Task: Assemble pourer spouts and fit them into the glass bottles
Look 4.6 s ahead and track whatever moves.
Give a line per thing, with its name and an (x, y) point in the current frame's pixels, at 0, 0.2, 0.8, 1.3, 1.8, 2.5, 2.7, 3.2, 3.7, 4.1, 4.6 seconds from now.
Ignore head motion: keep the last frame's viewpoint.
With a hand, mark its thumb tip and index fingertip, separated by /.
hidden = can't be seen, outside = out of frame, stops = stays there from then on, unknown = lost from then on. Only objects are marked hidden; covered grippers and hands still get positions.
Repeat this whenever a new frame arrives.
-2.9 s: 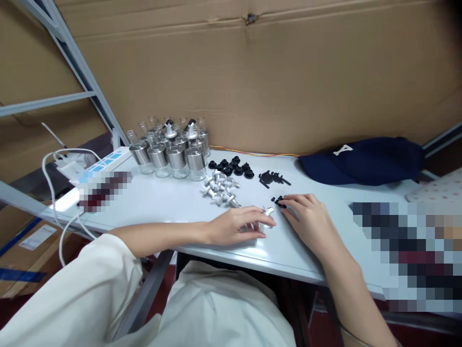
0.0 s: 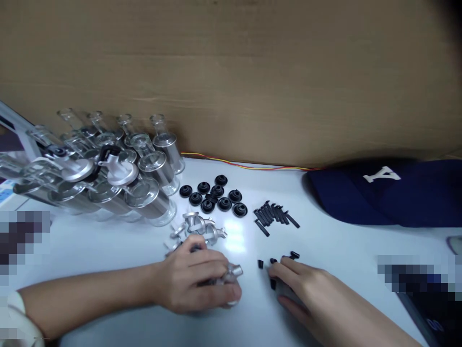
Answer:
silver pourer spout: (232, 275) (231, 265) (250, 287) (251, 287) (251, 280) (249, 272) (249, 273) (255, 278) (256, 277) (260, 281) (261, 281)
small black spout tip: (273, 283) (268, 294) (273, 283) (267, 268) (270, 264) (280, 267) (274, 264) (268, 271) (272, 272) (274, 279) (274, 279)
left hand: (227, 299)/(235, 293) (226, 299)/(234, 280) (246, 316)/(245, 298) (247, 324)/(252, 303) (248, 309)/(252, 296) (249, 305)/(253, 288) (246, 307)/(253, 289) (249, 307)/(253, 294) (252, 302)/(255, 292) (251, 305)/(255, 296) (251, 300)/(254, 292)
right hand: (281, 281)/(271, 289) (275, 291)/(265, 302) (278, 283)/(271, 287) (271, 274)/(259, 268) (278, 272)/(262, 263) (280, 267)/(271, 261) (275, 267)/(273, 267) (270, 274)/(266, 270) (273, 267)/(258, 263) (279, 274)/(244, 267) (277, 274)/(254, 275)

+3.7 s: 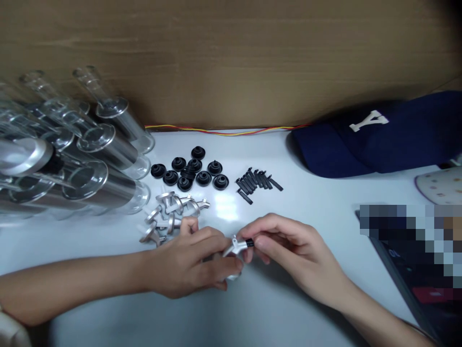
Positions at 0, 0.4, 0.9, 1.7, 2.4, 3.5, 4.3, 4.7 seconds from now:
silver pourer spout: (235, 250) (238, 254) (239, 254) (234, 250) (236, 258) (250, 248) (276, 226) (270, 228)
black round stopper: (221, 181) (221, 181) (221, 181) (221, 181) (221, 181) (221, 183) (236, 225) (231, 218)
left hand: (230, 276)/(235, 265) (230, 278)/(234, 268) (229, 275)/(234, 265) (228, 278)/(234, 262) (227, 270)/(238, 272) (216, 194)/(226, 179) (227, 229)/(230, 216) (228, 234)/(223, 216)
right hand: (251, 238)/(236, 237) (256, 246)/(221, 243) (254, 246)/(231, 250) (255, 239)/(242, 246) (242, 256)/(238, 259) (261, 236)/(252, 241) (290, 213)/(282, 218) (281, 226)/(281, 225)

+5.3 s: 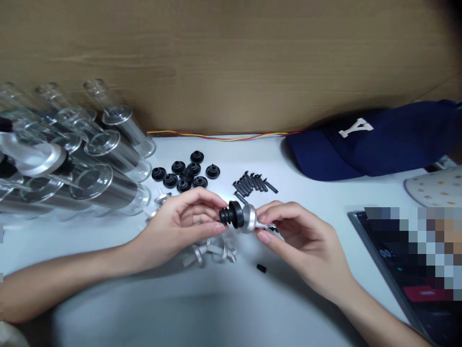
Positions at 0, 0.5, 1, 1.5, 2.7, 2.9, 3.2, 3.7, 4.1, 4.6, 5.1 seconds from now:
silver pourer spout: (250, 219) (250, 227) (245, 238) (243, 228) (238, 252) (235, 256) (236, 261) (235, 236) (239, 237) (236, 243) (230, 235)
black round stopper: (232, 215) (233, 227) (232, 237) (236, 237) (238, 265) (235, 269) (233, 273) (231, 251) (239, 253) (231, 261) (227, 250)
left hand: (227, 228)/(223, 211) (223, 240)/(228, 221) (223, 243)/(234, 234) (232, 251)/(224, 236) (224, 280)/(233, 257) (220, 286)/(231, 262) (215, 291)/(221, 266) (218, 255)/(233, 253) (231, 262)/(240, 247) (240, 266)/(241, 248) (238, 260)/(234, 238)
right hand: (258, 231)/(260, 226) (256, 233)/(253, 223) (254, 248)/(249, 242) (246, 253)/(232, 216) (248, 285)/(236, 261) (250, 290)/(238, 269) (251, 289)/(234, 270) (243, 261)/(242, 245) (249, 252)/(251, 247) (242, 258)/(244, 254) (250, 218)/(240, 211)

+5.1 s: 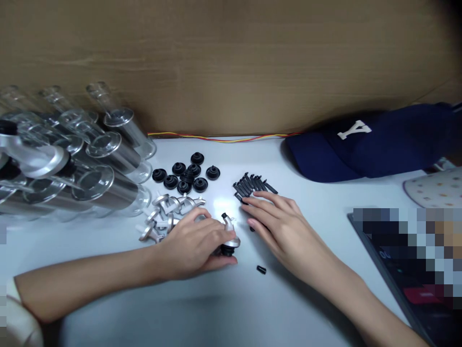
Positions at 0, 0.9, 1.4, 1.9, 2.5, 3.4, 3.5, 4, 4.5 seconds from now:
silver pourer spout: (230, 236) (234, 240) (236, 251) (236, 250) (234, 249) (230, 250) (229, 250) (232, 251) (230, 246)
small black spout tip: (224, 216) (229, 219) (233, 229) (233, 228) (231, 224) (225, 226) (224, 225) (229, 226) (223, 223)
black round stopper: (227, 251) (228, 256) (229, 271) (229, 269) (227, 267) stops
black hooked lever: (240, 199) (245, 211) (243, 223) (241, 226) (240, 225) (234, 228) (233, 228) (238, 230) (234, 229)
left hand: (238, 261)/(234, 239) (236, 270)/(236, 245) (238, 287)/(240, 257) (236, 280)/(237, 255) (231, 286)/(234, 249) (230, 284)/(229, 249) (231, 283)/(229, 250) (230, 282)/(230, 249) (234, 282)/(237, 249)
right hand: (250, 220)/(240, 212) (256, 219)/(256, 227) (255, 234)/(255, 235) (255, 241)/(250, 245) (252, 243)/(250, 246) (244, 264)/(237, 243) (244, 264)/(239, 247) (233, 271)/(244, 257) (237, 257)/(241, 263)

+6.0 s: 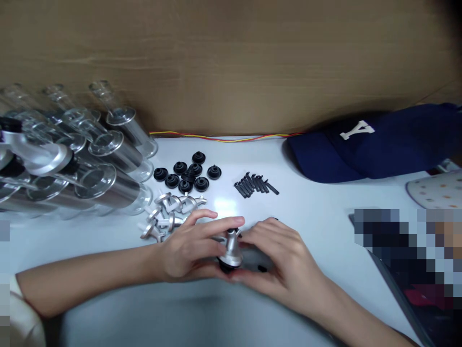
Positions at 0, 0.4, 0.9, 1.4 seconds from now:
silver pourer spout: (232, 251) (236, 248) (241, 245) (241, 243)
black round stopper: (227, 266) (231, 263) (236, 264) (235, 259)
black hooked lever: hidden (241, 226) (244, 234) (248, 236)
left hand: (232, 278)/(231, 257) (231, 276)/(237, 245) (224, 262)/(232, 253) (228, 266)/(232, 256)
right hand: (229, 274)/(236, 251) (239, 264)/(234, 224) (236, 261)/(236, 227) (236, 252)/(241, 229)

